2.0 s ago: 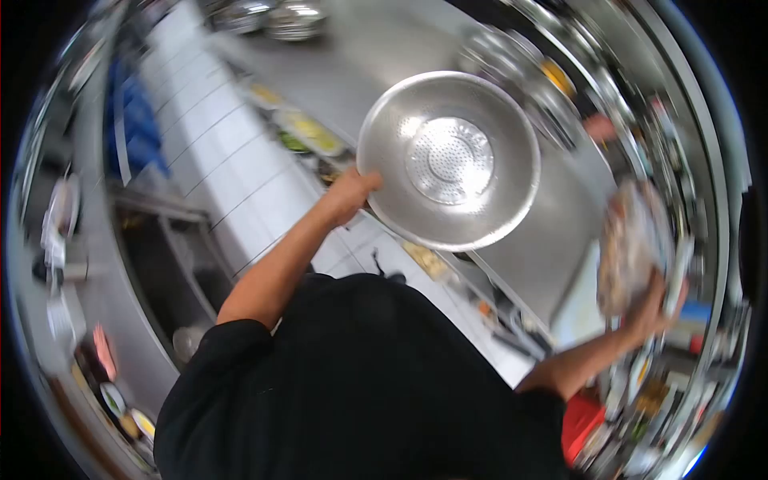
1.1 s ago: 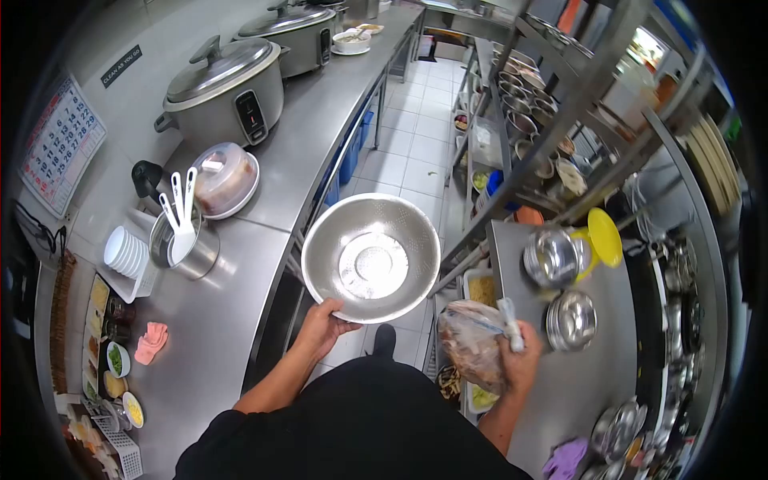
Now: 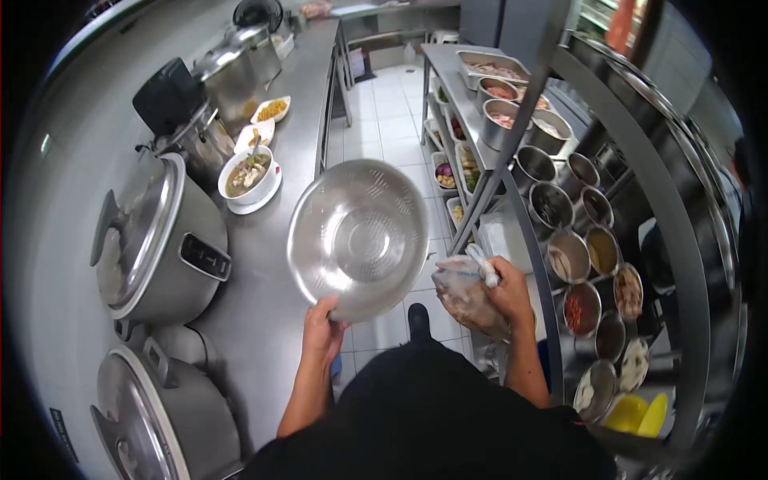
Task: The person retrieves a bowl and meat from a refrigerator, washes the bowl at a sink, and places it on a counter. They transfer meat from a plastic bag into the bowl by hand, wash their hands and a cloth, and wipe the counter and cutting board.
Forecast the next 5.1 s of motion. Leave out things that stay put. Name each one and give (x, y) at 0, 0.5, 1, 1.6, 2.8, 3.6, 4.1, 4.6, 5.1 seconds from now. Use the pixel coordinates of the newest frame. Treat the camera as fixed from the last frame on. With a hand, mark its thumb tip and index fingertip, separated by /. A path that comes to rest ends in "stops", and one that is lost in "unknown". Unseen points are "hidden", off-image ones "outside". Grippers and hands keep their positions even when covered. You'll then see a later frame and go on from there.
perforated steel colander bowl: (358, 240) (341, 115) (344, 52) (339, 36) (340, 4) stops
knotted clear bag of meat: (470, 295) (420, 162) (424, 70) (461, 59) (477, 44) (476, 35) (484, 39) (508, 41) (465, 35)
gray refrigerator door: hidden outside outside outside outside (492, 0) outside outside outside
left hand: (330, 297)/(339, 295) (317, 128)/(323, 128) (318, 52)/(324, 55) (334, 29)/(337, 33) outside/(432, 3) outside outside outside outside
right hand: (484, 280)/(484, 267) (409, 114)/(407, 108) (412, 34)/(415, 30) (451, 31)/(456, 30) (474, 25)/(478, 26) (472, 24)/(471, 25) (480, 32)/(485, 34) (506, 29)/(511, 32) (469, 21)/(473, 23)

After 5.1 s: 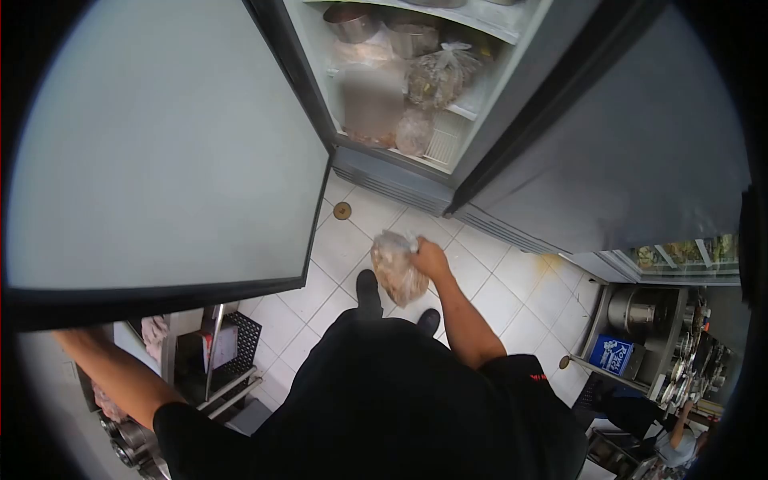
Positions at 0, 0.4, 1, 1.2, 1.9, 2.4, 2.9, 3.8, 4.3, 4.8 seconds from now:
knotted clear bag of meat: (398, 268) (435, 142) (438, 137) stops
gray refrigerator door: (168, 156) (164, 164) (167, 180) (212, 176) (217, 174) (170, 155) (151, 116) stops
right hand: (412, 254)/(420, 245) (445, 140)/(451, 136) (458, 321)/(457, 316) (477, 299)/(477, 292) (481, 335)/(480, 330) (424, 245)/(425, 236) (427, 121)/(434, 112) (428, 52)/(440, 34) (423, 40)/(433, 20) outside

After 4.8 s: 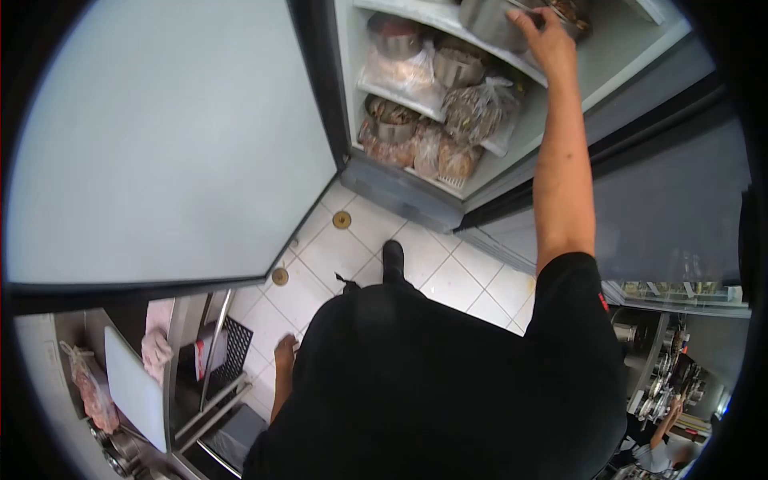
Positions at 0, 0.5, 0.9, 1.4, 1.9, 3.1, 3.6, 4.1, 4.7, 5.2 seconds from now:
gray refrigerator door: (174, 150) (173, 188) (169, 189) (147, 158) (140, 157) (193, 230) (162, 188) (166, 170) (158, 168) (194, 215)
steel pot of sliced raw meat: (497, 19) (506, 32) (496, 7) (508, 18) stops
left hand: (289, 335)/(290, 336) (111, 299)/(106, 284) (136, 302)/(124, 298) (180, 326)/(151, 326) (180, 325)/(148, 325) (252, 350)/(209, 358) (210, 331)/(175, 339) (177, 321)/(163, 321) (173, 310)/(166, 309) (231, 343)/(176, 352)
right hand: (512, 15)/(534, 13) (525, 33)/(544, 6) (508, 22)/(533, 9) (525, 58)/(545, 48) (527, 32)/(545, 21) (425, 243)/(415, 212) (396, 70)/(414, 38) (388, 22)/(401, 7) (368, 87)/(377, 69) (370, 316)/(359, 304)

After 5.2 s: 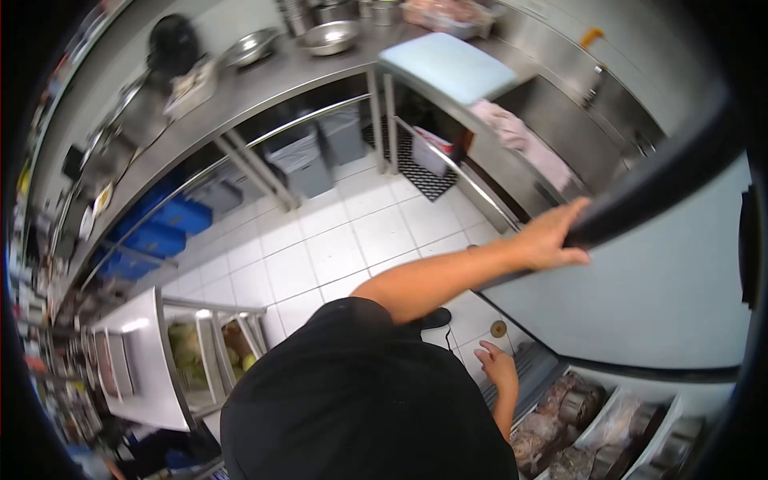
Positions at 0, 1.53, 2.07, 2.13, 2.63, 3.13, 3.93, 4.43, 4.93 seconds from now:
perforated steel colander bowl: (330, 37) (330, 37) (330, 37) (330, 37) (330, 37) (330, 37) (330, 37) (342, 38) (393, 23)
gray refrigerator door: (642, 270) (550, 306) stops
left hand: (584, 267)/(583, 201) (304, 241)/(304, 246) (289, 77)/(286, 76) (283, 74)/(279, 72) (287, 50)/(274, 49) (285, 59)/(284, 60) (328, 99)/(329, 100) (321, 38)/(319, 47) (369, 32)/(373, 33)
right hand: (478, 353)/(485, 344) (559, 376)/(587, 384) (416, 177)/(420, 176) (418, 165)/(421, 166) (405, 182)/(409, 189) (391, 187)/(399, 185) (397, 303)/(398, 310) (438, 254)/(441, 263) (591, 201)/(585, 209)

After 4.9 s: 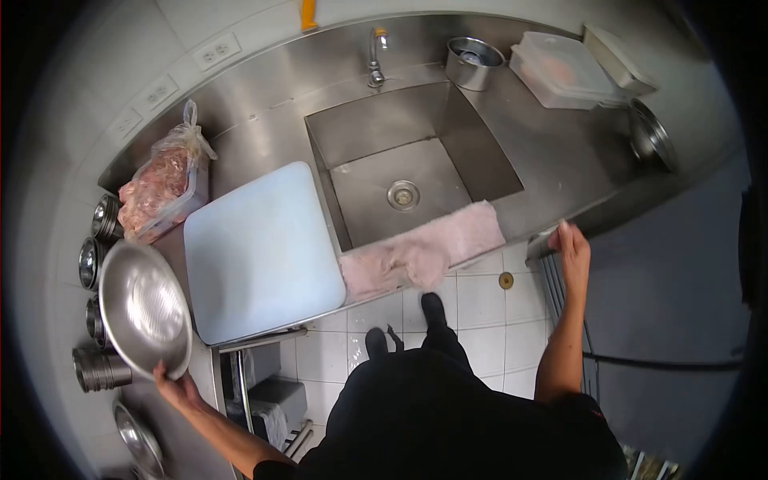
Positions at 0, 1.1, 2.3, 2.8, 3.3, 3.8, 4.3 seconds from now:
perforated steel colander bowl: (145, 310) (403, 143) (416, 140) (426, 131) (408, 156) (411, 148) (473, 126)
green scrub sponge: hidden hidden (373, 150) (376, 142) (448, 79) (474, 62) (474, 62)
left hand: (159, 363)/(158, 352) (393, 115)/(399, 101) (378, 152)/(374, 155) (385, 139)/(388, 150) (384, 136)/(373, 133) (402, 129)/(414, 111) (436, 192)/(408, 165)
right hand: (561, 227)/(554, 232) (471, 61)/(472, 58) (381, 150)/(374, 139) (386, 141)/(383, 135) (464, 72)/(456, 61) (424, 128)/(416, 117) (526, 124)/(516, 96)

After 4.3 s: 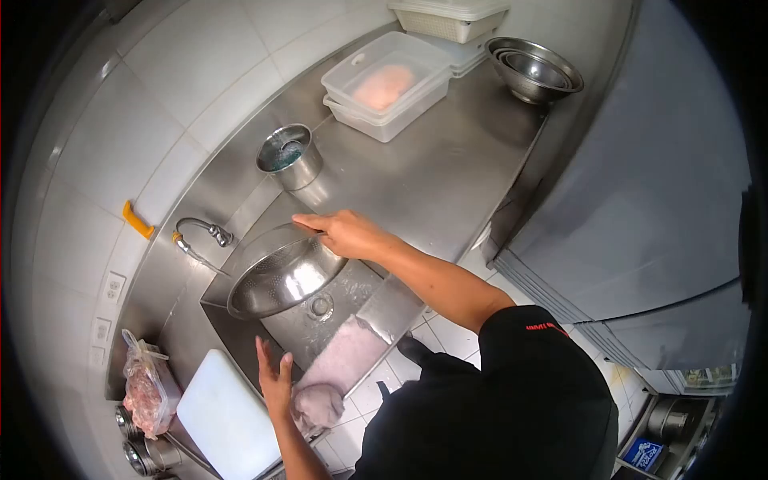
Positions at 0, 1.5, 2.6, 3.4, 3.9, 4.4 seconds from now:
perforated steel colander bowl: (286, 271) (277, 251) hidden hidden hidden hidden
nested steel mixing bowls: (534, 68) (501, 107) (509, 93) (514, 77) hidden hidden
left hand: (287, 356)/(260, 340) (294, 306)/(291, 299) (461, 105)/(439, 109) (437, 469)/(437, 464) outside (512, 410)/(513, 409)
right hand: (324, 237)/(296, 218) (476, 112)/(476, 107) (495, 117)/(491, 100) (450, 90)/(442, 84) (262, 254)/(244, 245) (254, 237)/(238, 228)

